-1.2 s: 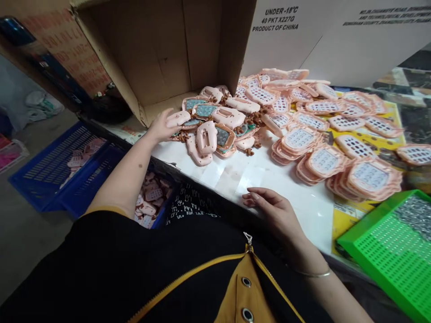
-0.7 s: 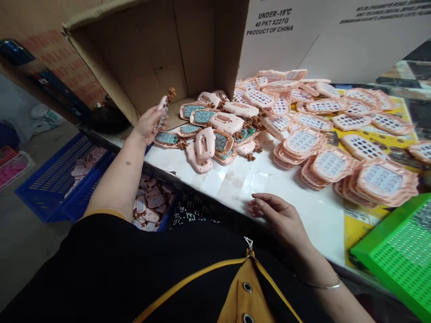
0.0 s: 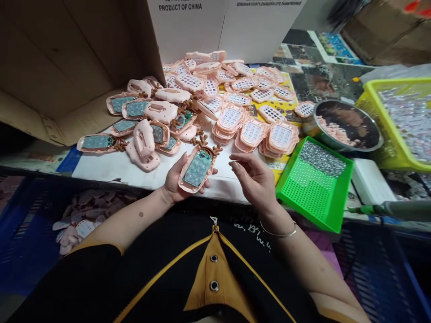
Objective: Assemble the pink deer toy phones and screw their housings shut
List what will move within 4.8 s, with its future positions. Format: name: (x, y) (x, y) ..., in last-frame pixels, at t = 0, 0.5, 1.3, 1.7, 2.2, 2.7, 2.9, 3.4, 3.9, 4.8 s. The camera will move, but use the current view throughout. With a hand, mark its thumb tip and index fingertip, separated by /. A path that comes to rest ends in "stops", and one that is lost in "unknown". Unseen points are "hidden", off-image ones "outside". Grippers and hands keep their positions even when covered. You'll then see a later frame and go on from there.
pink phone back housing with green circuit board and antlers: (197, 169) (197, 172) (199, 175) (193, 167) (188, 164) (194, 170) (201, 176) (207, 177) (204, 188) (203, 174)
pink phone front housing with white keypad: (252, 132) (252, 132) (252, 132) (238, 137) (217, 145) (218, 170) (222, 177) (228, 178) (236, 182) (232, 180)
left hand: (190, 152)/(212, 162) (194, 156)/(213, 163) (196, 155)/(216, 165) (183, 151)/(204, 158) (175, 156)/(196, 146) (177, 158)/(203, 152) (188, 164)/(208, 155) (196, 165)/(213, 153) (190, 185)/(218, 161) (210, 174)/(211, 160)
right hand: (230, 164)/(231, 157) (210, 152)/(214, 156) (215, 143)/(215, 151) (228, 129)/(226, 134) (222, 172)/(212, 170) (243, 174)/(223, 169) (241, 177)/(213, 173) (249, 187)/(214, 166) (261, 195)/(222, 173) (237, 195)/(218, 177)

